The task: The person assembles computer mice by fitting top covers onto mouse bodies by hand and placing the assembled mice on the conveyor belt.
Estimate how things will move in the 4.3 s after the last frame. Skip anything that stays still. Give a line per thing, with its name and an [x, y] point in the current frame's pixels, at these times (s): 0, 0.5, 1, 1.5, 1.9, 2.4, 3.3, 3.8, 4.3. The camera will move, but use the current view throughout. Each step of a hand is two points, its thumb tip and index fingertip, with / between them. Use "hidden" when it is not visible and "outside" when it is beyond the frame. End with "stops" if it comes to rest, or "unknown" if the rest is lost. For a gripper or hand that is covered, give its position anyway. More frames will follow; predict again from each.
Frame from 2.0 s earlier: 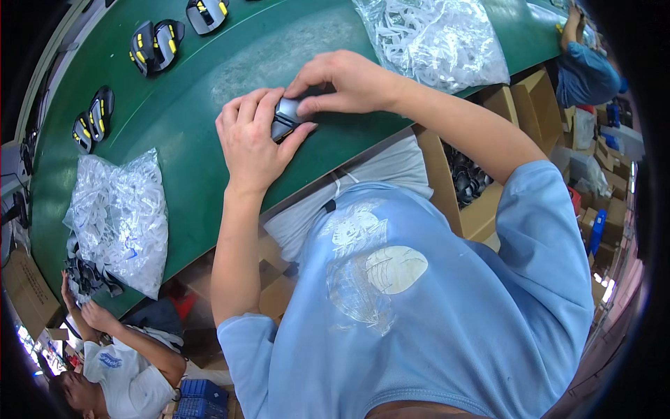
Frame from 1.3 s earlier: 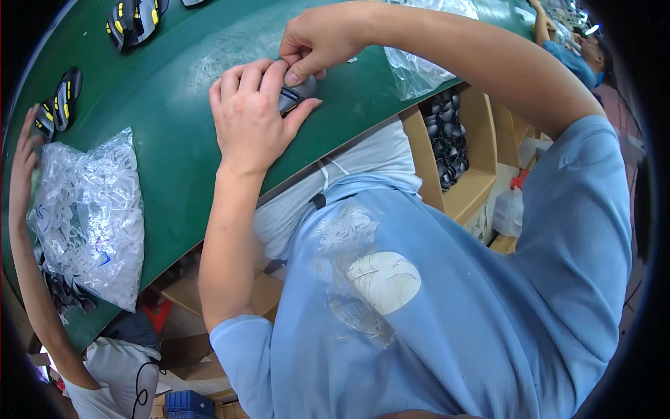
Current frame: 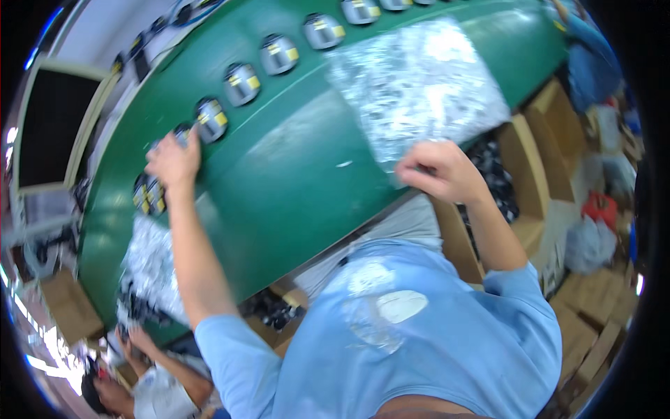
gray and yellow mouse: [183, 137] [284, 182] [303, 189] [309, 187] [310, 188] [293, 191] [279, 197] [304, 201] [316, 193]
gray mouse top cover: hidden hidden hidden hidden hidden hidden [470, 180] [310, 182] [315, 189]
left hand: [196, 131]/[171, 135] [291, 190]/[268, 158] [312, 198]/[287, 170] [316, 196]/[295, 169] [312, 199]/[293, 171] [299, 200]/[282, 173] [282, 201]/[255, 179] [315, 203]/[288, 178] [326, 205]/[297, 178]
right hand: [404, 176]/[405, 172] [390, 99]/[392, 92] [346, 122]/[348, 117] [321, 184]/[321, 175] [335, 216]/[307, 198] [326, 231]/[295, 208] [472, 181]/[478, 175] [324, 181]/[312, 173] [330, 193]/[313, 181]

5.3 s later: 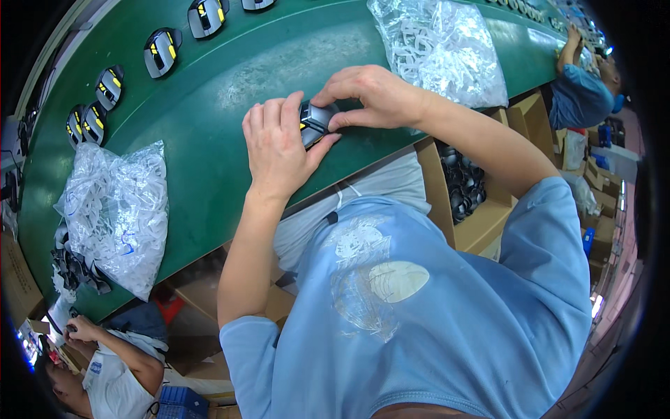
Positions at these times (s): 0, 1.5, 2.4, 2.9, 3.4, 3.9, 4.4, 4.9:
gray and yellow mouse: [314, 122] [314, 120] [354, 140] [360, 143] [107, 97] [130, 79] stops
gray and yellow mouse: [161, 52] [161, 52] [161, 52] [161, 52] [161, 52] [180, 31] [302, 127] [303, 124]
gray mouse top cover: [322, 114] [319, 111] [357, 132] [362, 135] hidden hidden hidden hidden
left hand: [331, 131]/[302, 91] [326, 124]/[302, 95] [363, 155]/[340, 119] [364, 154]/[346, 120] [125, 88]/[95, 99] [186, 43]/[147, 34] [293, 146]/[272, 109] [308, 136]/[282, 95]
right hand: [334, 124]/[316, 103] [315, 114]/[335, 108] [348, 135]/[382, 138] [358, 136]/[382, 130] [365, 152]/[366, 161] [430, 91]/[429, 88] [408, 42]/[410, 38] [315, 119]/[309, 107]

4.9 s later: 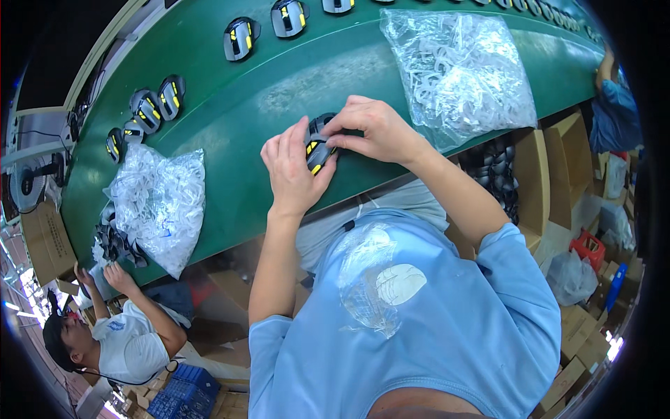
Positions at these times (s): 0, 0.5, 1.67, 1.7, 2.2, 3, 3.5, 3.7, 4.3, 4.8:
left hand: [330, 154]/[306, 117] [330, 155]/[314, 117] [323, 147]/[304, 114] [325, 146]/[307, 112] [310, 151]/[290, 119] [297, 152]/[280, 122] [301, 150]/[286, 119] stops
right hand: [333, 140]/[327, 130] [329, 143]/[327, 137] [326, 167]/[313, 131] [329, 167]/[316, 129] [318, 172]/[301, 139] [438, 168]/[441, 169] [435, 160]/[443, 163] [434, 174]/[438, 173] [484, 180]/[486, 175] [464, 171]/[467, 166]

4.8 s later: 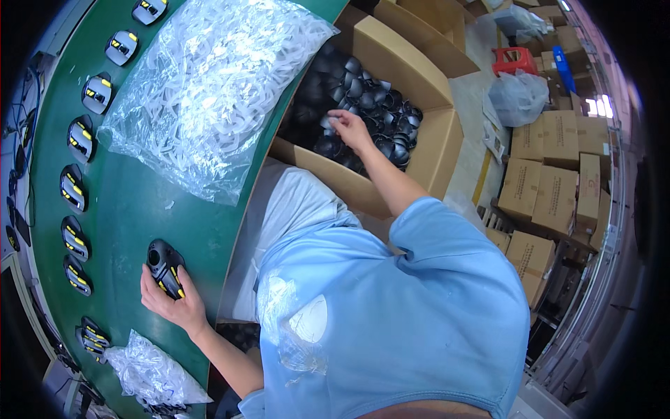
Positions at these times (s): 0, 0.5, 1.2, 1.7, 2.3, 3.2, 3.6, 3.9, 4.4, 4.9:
gray and yellow mouse: [165, 269] [172, 264] [177, 268] [179, 266] [178, 258] [175, 266] [84, 328] stops
gray and yellow mouse: [76, 274] [76, 274] [76, 274] [76, 274] [76, 274] [76, 274] [76, 274] [68, 284] [148, 277] [163, 274]
gray mouse top cover: [330, 123] [210, 208] [178, 248] [179, 250] [178, 241] [176, 244] hidden hidden hidden hidden
left hand: [175, 268]/[143, 263] [191, 262]/[155, 249] [195, 264]/[156, 252] [200, 263]/[158, 251] [194, 247]/[162, 245] [188, 249]/[158, 250] [82, 303]/[74, 320] [83, 259]/[65, 274] [174, 264]/[139, 261] [184, 259]/[148, 255]
right hand: [328, 121]/[327, 112] [231, 205]/[204, 189] [192, 247]/[165, 243] [191, 250]/[171, 245] [180, 249]/[176, 223] [168, 255]/[168, 231] [229, 236]/[231, 225] [192, 142]/[194, 135] [179, 114]/[174, 110] [148, 238]/[124, 243]

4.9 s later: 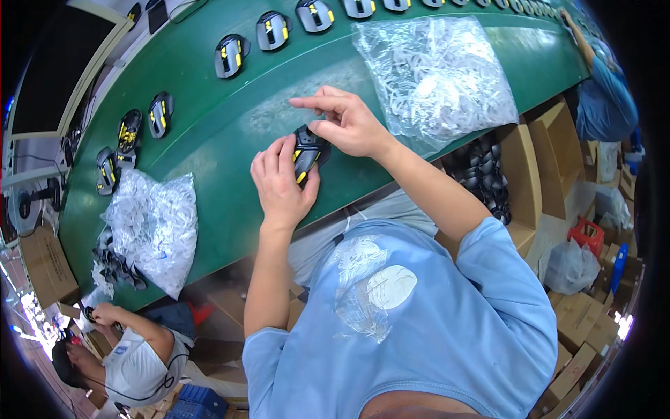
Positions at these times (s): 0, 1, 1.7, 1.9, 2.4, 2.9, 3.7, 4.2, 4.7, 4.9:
gray and yellow mouse: [307, 154] [311, 155] [310, 154] [312, 156] [313, 160] [309, 162] [286, 163] [288, 160] [311, 154] [311, 154]
gray mouse top cover: hidden hidden hidden hidden hidden hidden [440, 183] [471, 181] [389, 193] [336, 176]
left hand: [309, 166]/[291, 134] [314, 169]/[296, 137] [317, 166]/[303, 133] [318, 169]/[306, 136] [319, 170]/[303, 140] [317, 170]/[303, 145] [292, 169]/[278, 142] [294, 166]/[280, 140] [392, 214]/[384, 192] [346, 187]/[332, 173]
right hand: [316, 122]/[292, 106] [297, 100]/[299, 94] [330, 159]/[319, 144] [331, 170]/[321, 151] [330, 172]/[319, 152] [327, 170]/[316, 154] [438, 180]/[442, 176] [468, 177]/[471, 175] [376, 167]/[354, 168] [345, 181]/[329, 151]

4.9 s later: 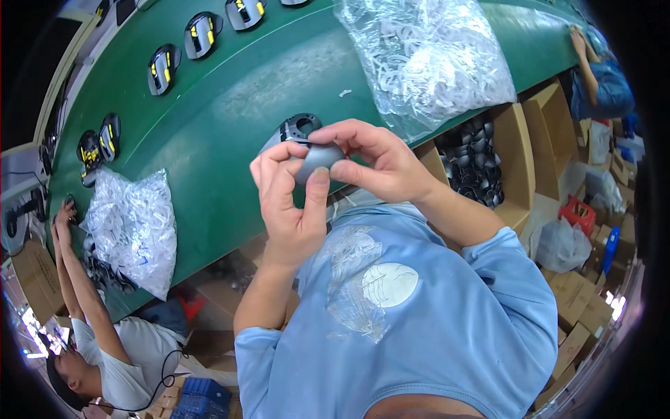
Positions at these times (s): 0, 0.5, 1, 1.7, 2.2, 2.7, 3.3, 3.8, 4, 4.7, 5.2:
gray and yellow mouse: [291, 136] [289, 147] [286, 147] [283, 144] [283, 148] [295, 150] [295, 160] [283, 162] [274, 169] [131, 98] [131, 98]
gray and yellow mouse: [163, 69] [163, 69] [163, 69] [163, 69] [163, 69] [163, 69] [163, 69] [163, 69] [163, 69] [164, 62] [276, 137]
gray mouse top cover: [320, 163] [313, 135] [308, 135] [308, 128] [307, 133] [304, 135] [315, 139] [314, 138] [312, 141] hidden hidden
left hand: [332, 176]/[316, 160] [297, 163]/[279, 124] [295, 162]/[278, 121] [297, 157]/[280, 118] [301, 160]/[280, 120] [318, 153]/[288, 116] [324, 151]/[303, 125] [326, 148]/[305, 123] [321, 156]/[298, 130] [172, 59]/[143, 59] [279, 149]/[254, 120]
right hand: [330, 170]/[311, 136] [318, 142]/[302, 117] [320, 153]/[290, 121] [315, 149]/[294, 114] [321, 146]/[302, 121] [318, 141]/[305, 123] [309, 146]/[335, 134] [313, 138]/[331, 121] [302, 142]/[325, 136] [396, 85]/[395, 82] [395, 68]/[396, 59]

